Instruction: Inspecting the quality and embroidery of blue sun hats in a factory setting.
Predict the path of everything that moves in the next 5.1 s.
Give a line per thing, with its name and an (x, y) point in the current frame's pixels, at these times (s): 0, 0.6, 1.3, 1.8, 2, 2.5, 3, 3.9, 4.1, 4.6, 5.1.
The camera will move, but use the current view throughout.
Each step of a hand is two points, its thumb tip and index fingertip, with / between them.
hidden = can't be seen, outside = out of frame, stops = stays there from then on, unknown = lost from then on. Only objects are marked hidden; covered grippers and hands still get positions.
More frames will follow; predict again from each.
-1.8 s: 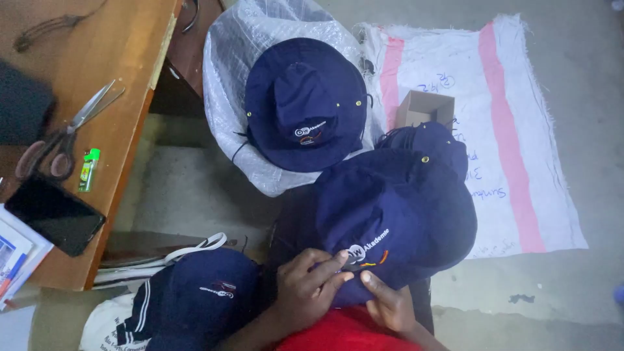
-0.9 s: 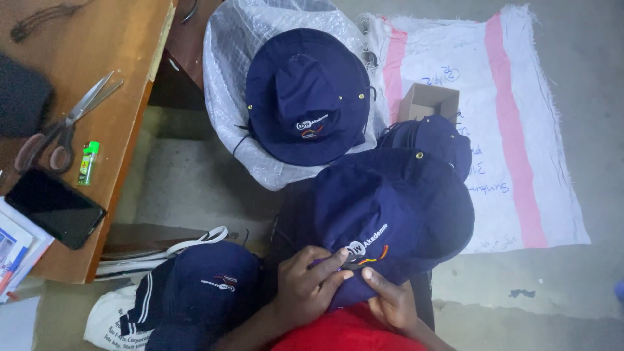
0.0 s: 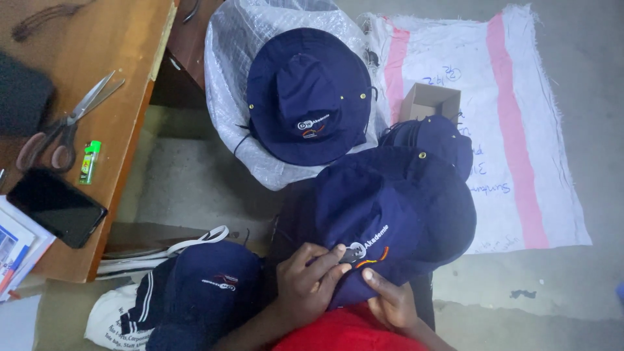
navy embroidered sun hat: (390, 219) (391, 220) (380, 224) (378, 224) (377, 227) (376, 229) (372, 229) stops
left hand: (347, 263)/(343, 249) (348, 265)/(345, 247) (339, 258)/(339, 249) (341, 260)/(340, 249) (342, 263)/(341, 250) (339, 264)/(342, 249) (336, 266)/(340, 251) (332, 260)/(335, 250) stops
right hand: (368, 271)/(365, 244) (367, 271)/(364, 243) (364, 278)/(357, 257) (364, 276)/(355, 253) (364, 278)/(361, 256) (363, 277)/(358, 246) (362, 278)/(353, 247) (360, 278)/(355, 247) (358, 280)/(352, 249) (361, 290)/(356, 267) (365, 280)/(356, 250)

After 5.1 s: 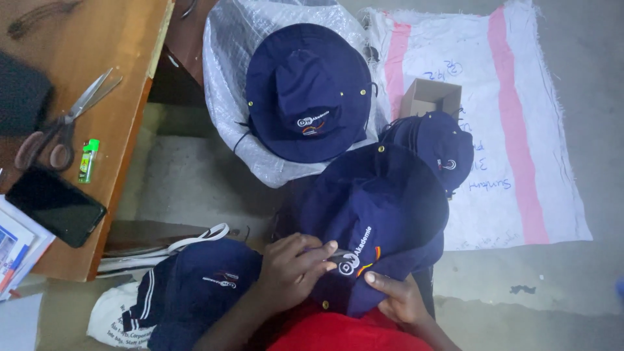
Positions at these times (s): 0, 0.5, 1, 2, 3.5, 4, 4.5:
purple-handled thread snips: (331, 256) (331, 259) (331, 258) hidden (315, 278) (329, 250) (335, 247)
left hand: (334, 260)/(334, 246) (334, 267)/(332, 249) (334, 265)/(333, 247) outside (337, 282)/(351, 290) (347, 242)/(333, 252) (350, 238)/(340, 245)
right hand: (367, 277)/(357, 247) (370, 268)/(363, 242) (371, 271)/(363, 239) (371, 282)/(364, 257) (370, 281)/(365, 261) (386, 265)/(373, 233) (409, 245)/(373, 224)

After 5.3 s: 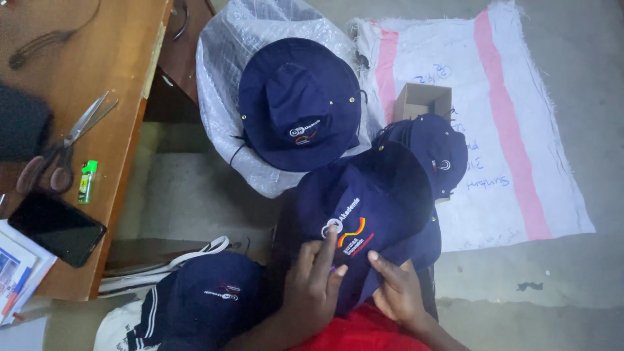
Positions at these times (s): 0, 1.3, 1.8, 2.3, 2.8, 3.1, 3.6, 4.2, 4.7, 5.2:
navy embroidered sun hat: (361, 220) (369, 216) (372, 216) (377, 214) (359, 231) (359, 227) (364, 199) (369, 214) (343, 206) (357, 219)
purple-handled thread snips: (330, 265) (354, 254) (345, 254) (345, 254) (326, 265) (319, 285) (313, 230) (294, 225) (339, 286) (359, 307)
left hand: (342, 266)/(332, 231) (356, 261)/(351, 239) (349, 258)/(347, 244) (346, 256)/(350, 244) (340, 265)/(335, 236) (340, 292)/(360, 294) (333, 227)/(327, 213) (290, 220)/(316, 211) (360, 275)/(360, 240) (366, 327)/(384, 289)
right hand: (363, 271)/(366, 251) (374, 251)/(366, 228) (370, 264)/(361, 244) (373, 255)/(362, 241) (381, 251)/(365, 234) (376, 253)/(361, 244) (349, 270)/(352, 249) (398, 223)/(388, 205) (365, 268)/(357, 244) (387, 249)/(371, 239)

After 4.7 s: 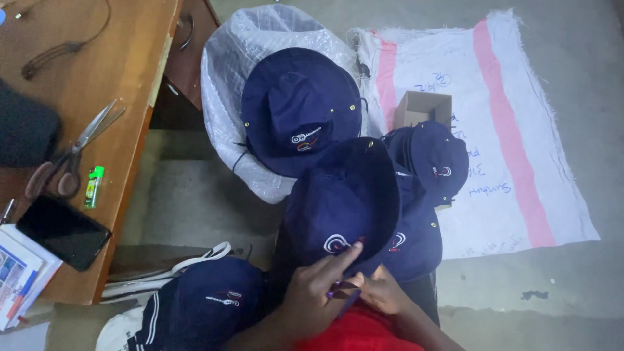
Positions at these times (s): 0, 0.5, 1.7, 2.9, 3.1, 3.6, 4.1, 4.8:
navy embroidered sun hat: (343, 213) (357, 225) (351, 246) (349, 248) (348, 248) (352, 247) stops
purple-handled thread snips: (339, 291) (360, 313) (321, 250) (324, 254) (324, 253) (325, 251) (328, 254) (330, 257)
left hand: (359, 280)/(359, 245) (367, 333)/(384, 295) (321, 257)/(331, 245) (332, 267)/(334, 251) (335, 257)/(334, 252) (336, 258)/(335, 246) (337, 260)/(336, 249) (340, 266)/(341, 251)
right hand: (366, 274)/(358, 250) (387, 255)/(372, 245) (373, 255)/(359, 235) (371, 256)/(354, 238) (369, 257)/(350, 240) (374, 255)/(360, 240) (384, 249)/(363, 247) (380, 251)/(364, 239)

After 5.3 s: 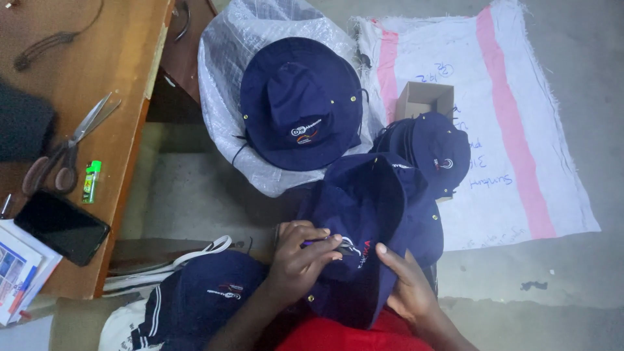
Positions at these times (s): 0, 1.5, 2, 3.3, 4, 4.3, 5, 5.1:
navy embroidered sun hat: (354, 239) (369, 230) (371, 231) (358, 229) (361, 225) (362, 225) (370, 234) (370, 236)
purple-handled thread snips: (330, 247) (330, 247) (333, 249) (343, 252) (346, 254) (346, 251) (339, 252) (336, 254)
left hand: (341, 253)/(339, 240) (342, 254)/(340, 238) (344, 255)/(343, 239) (349, 258)/(339, 240) (352, 260)/(343, 244) (354, 257)/(343, 241) (346, 261)/(345, 240) (344, 260)/(348, 245)
right hand: (376, 245)/(358, 231) (404, 240)/(370, 232) (406, 242)/(373, 231) (397, 244)/(364, 231) (396, 260)/(365, 249) (398, 257)/(366, 246) (405, 253)/(388, 233) (402, 253)/(379, 230)

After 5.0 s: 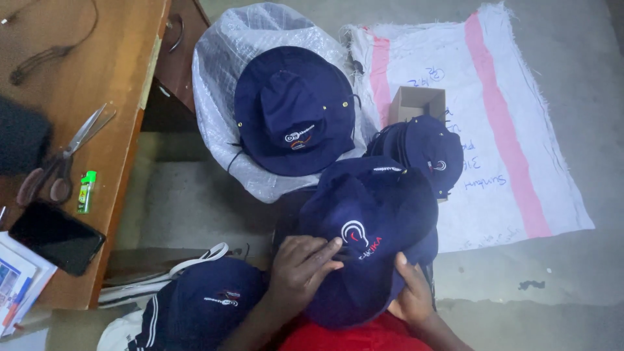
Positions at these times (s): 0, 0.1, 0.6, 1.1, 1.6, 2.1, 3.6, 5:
navy embroidered sun hat: (365, 236) (363, 237) (362, 236) (362, 236) (361, 237) (361, 237) (349, 238) (354, 233)
purple-handled thread snips: (333, 253) (330, 256) (332, 261) (330, 260) (331, 259) (335, 261) (310, 266) (327, 254)
left hand: (341, 263)/(338, 242) (339, 261)/(341, 246) (336, 267)/(339, 249) (336, 265)/(339, 247) (337, 266)/(338, 248) (344, 268)/(348, 253) (332, 273)/(338, 254) (329, 263)/(331, 239)
right hand: (399, 253)/(383, 234) (395, 253)/(372, 231) (394, 251)/(370, 229) (394, 251)/(367, 232) (394, 251)/(365, 232) (392, 253)/(364, 237) (380, 255)/(356, 236) (389, 246)/(365, 229)

